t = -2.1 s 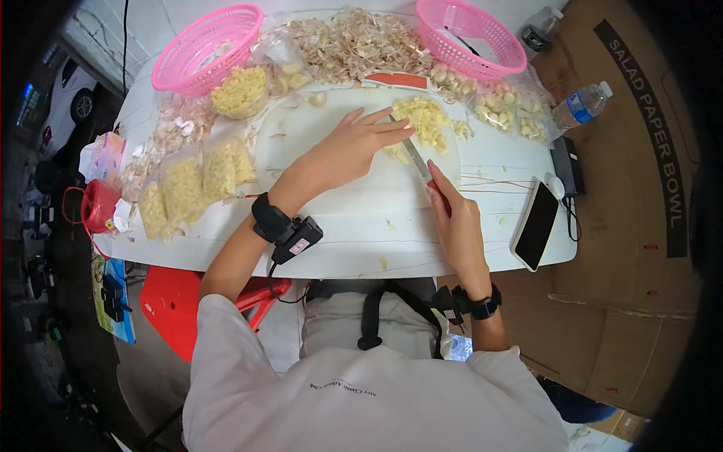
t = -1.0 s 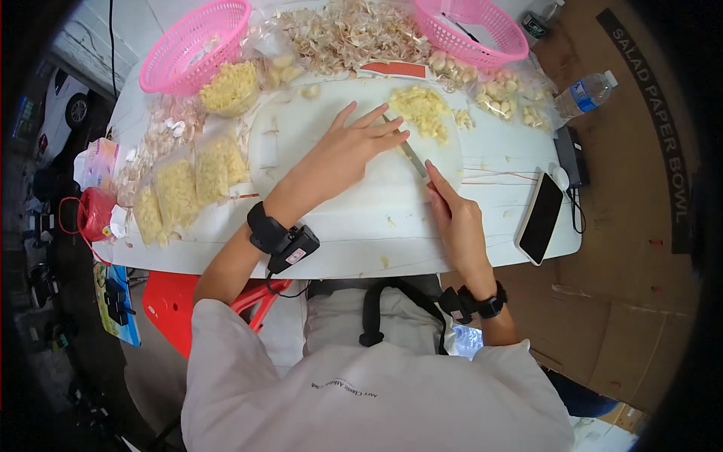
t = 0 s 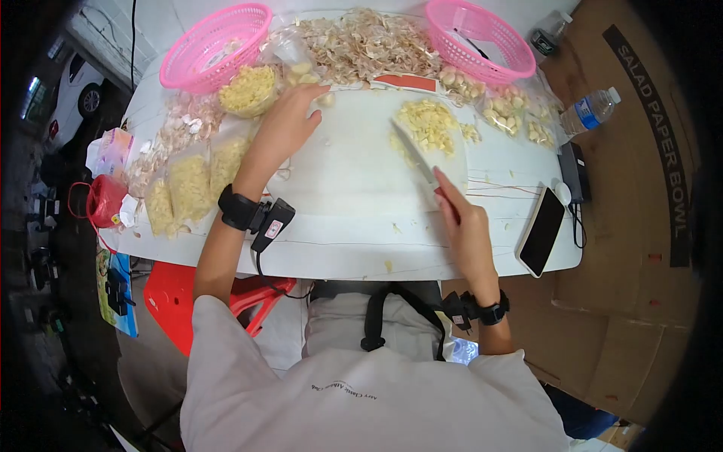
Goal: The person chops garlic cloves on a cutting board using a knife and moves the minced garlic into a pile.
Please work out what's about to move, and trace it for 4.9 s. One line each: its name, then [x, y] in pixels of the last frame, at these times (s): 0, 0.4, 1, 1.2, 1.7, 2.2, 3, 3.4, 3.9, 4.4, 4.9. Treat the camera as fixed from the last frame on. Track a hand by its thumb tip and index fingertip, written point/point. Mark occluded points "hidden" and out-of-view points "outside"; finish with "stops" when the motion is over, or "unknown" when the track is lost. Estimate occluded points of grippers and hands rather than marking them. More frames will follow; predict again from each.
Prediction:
red-handled knife: [425, 167] [433, 167] [433, 163] [439, 165] [447, 177] [454, 159] [427, 171] [409, 177] [411, 179] [406, 176] [405, 171]
peeled garlic clove: [327, 99] [331, 101] [367, 116] [379, 139] [376, 138] [380, 139] [374, 143] stops
small batch of chopped garlic: [401, 146] [417, 131] [427, 132] hidden hidden hidden hidden hidden hidden hidden hidden
left hand: [316, 112]/[326, 88] [325, 109]/[329, 91] [366, 124]/[366, 114] [378, 147]/[383, 135] [377, 155]/[386, 128] [378, 153]/[387, 138] [376, 152]/[371, 143] [376, 151]/[370, 144] [377, 149]/[371, 144] [376, 147]/[366, 142] [374, 146]/[366, 140]
right hand: [438, 198]/[439, 170] [442, 196]/[443, 170] [442, 188]/[443, 164] [447, 191]/[448, 167] [463, 203]/[462, 175] [463, 179]/[466, 153] [437, 195]/[439, 167] [422, 203]/[421, 172] [424, 207]/[423, 176] [419, 202]/[418, 176] [418, 192]/[416, 171]

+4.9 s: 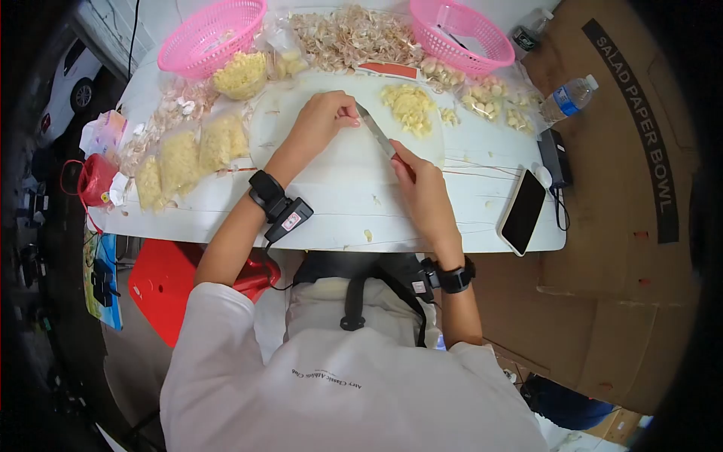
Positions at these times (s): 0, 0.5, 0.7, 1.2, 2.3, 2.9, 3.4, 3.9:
red-handled knife: [385, 145] [381, 140] [379, 139] [371, 131] [407, 147] [424, 153] [413, 143] [401, 134]
left hand: [356, 124]/[349, 119] [356, 125]/[350, 119] [355, 125]/[351, 119] [354, 124]/[349, 119] [357, 127]/[355, 118] [359, 126]/[362, 113] [361, 121]/[382, 120] [338, 93]/[345, 56]
right hand: [398, 164]/[395, 146] [391, 165]/[391, 142] [389, 163]/[389, 140] [375, 157]/[379, 132] [423, 189]/[420, 151] [440, 194]/[436, 160] [435, 183]/[424, 148] [423, 174]/[412, 142]

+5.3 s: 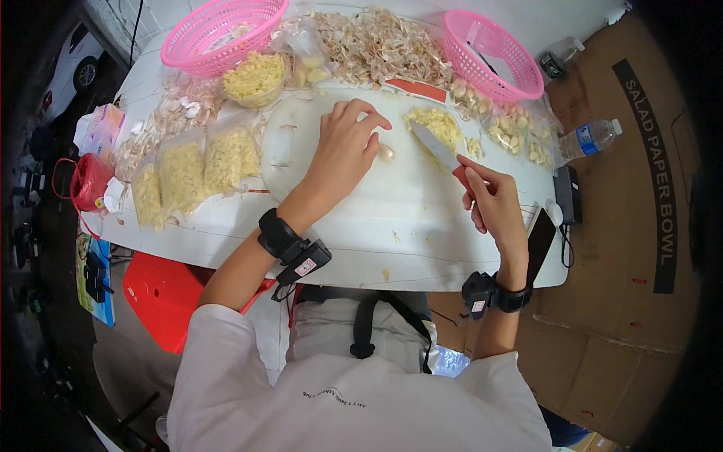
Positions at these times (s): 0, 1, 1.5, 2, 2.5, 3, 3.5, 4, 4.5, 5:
red-handled knife: [445, 156] [429, 128] [432, 142] [433, 142] [426, 122] [420, 122] [418, 121] [465, 169] [428, 197] [429, 199]
left hand: [373, 137]/[385, 129] [356, 146]/[373, 154] [361, 148]/[379, 158] [363, 147]/[383, 154] [364, 148]/[384, 153] [363, 149]/[383, 154] [364, 148]/[384, 153] [384, 156]/[387, 146] stops
right hand: [467, 170]/[456, 161] [452, 139]/[441, 127] [452, 148]/[440, 137] [453, 149]/[441, 139] [448, 137]/[435, 129] [434, 133]/[425, 122] [431, 135]/[426, 123] [470, 198]/[475, 170] [435, 231]/[441, 196] [435, 229]/[441, 194]

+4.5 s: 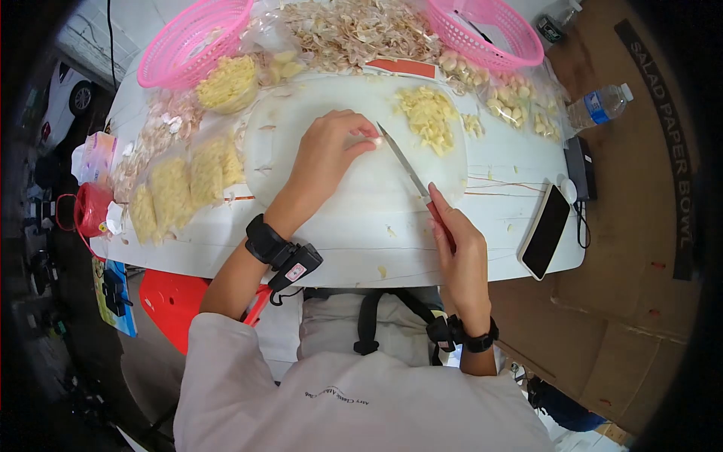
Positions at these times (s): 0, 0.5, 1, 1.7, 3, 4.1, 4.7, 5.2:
red-handled knife: [419, 186] [420, 189] [399, 154] [423, 176] [419, 175] [423, 184] [399, 155] [420, 173]
right hand: [431, 223]/[433, 185] [429, 221]/[432, 183] [405, 184]/[408, 151] [432, 213]/[435, 175] [428, 210]/[431, 172] [434, 222]/[437, 180] [414, 191]/[410, 154] [436, 207]/[433, 170]

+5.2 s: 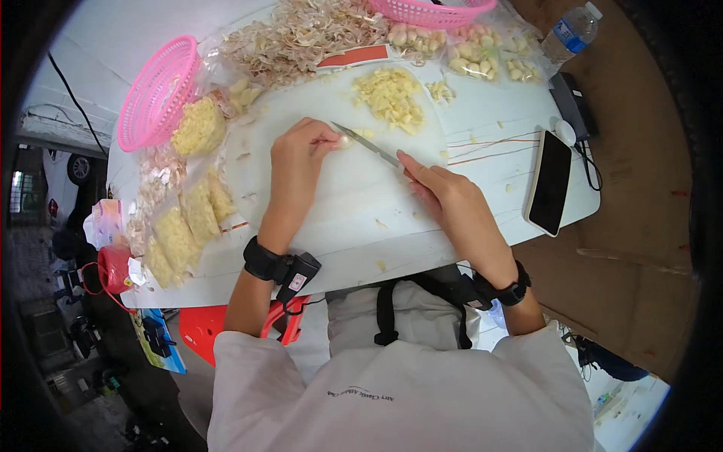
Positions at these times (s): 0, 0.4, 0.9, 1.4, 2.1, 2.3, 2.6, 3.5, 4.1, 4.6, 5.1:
red-handled knife: [390, 159] [388, 165] [375, 158] [391, 166] [367, 151] [371, 151] [397, 159] [380, 157] [410, 168] [393, 164] [392, 167]
right hand: [416, 188]/[402, 152] [412, 198]/[400, 158] [400, 189]/[388, 155] [415, 197]/[402, 159] [391, 183]/[379, 148] [394, 180]/[382, 146] [418, 192]/[406, 154] [405, 188]/[391, 154] [437, 198]/[424, 163] [418, 194]/[403, 154] [420, 200]/[402, 158]

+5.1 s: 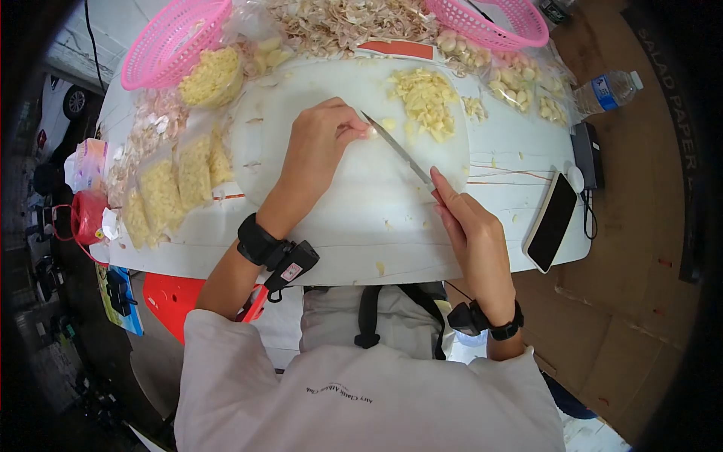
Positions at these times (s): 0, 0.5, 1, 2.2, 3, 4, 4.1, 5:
red-handled knife: [420, 173] [409, 170] [417, 166] [414, 164] [411, 168] [413, 172] [413, 173] [390, 156]
right hand: [438, 212]/[434, 167] [432, 213]/[420, 169] [430, 200]/[427, 160] [434, 193]/[427, 158] [428, 196]/[422, 162] [431, 202]/[425, 164] [431, 202]/[425, 164] [408, 180]/[397, 147]

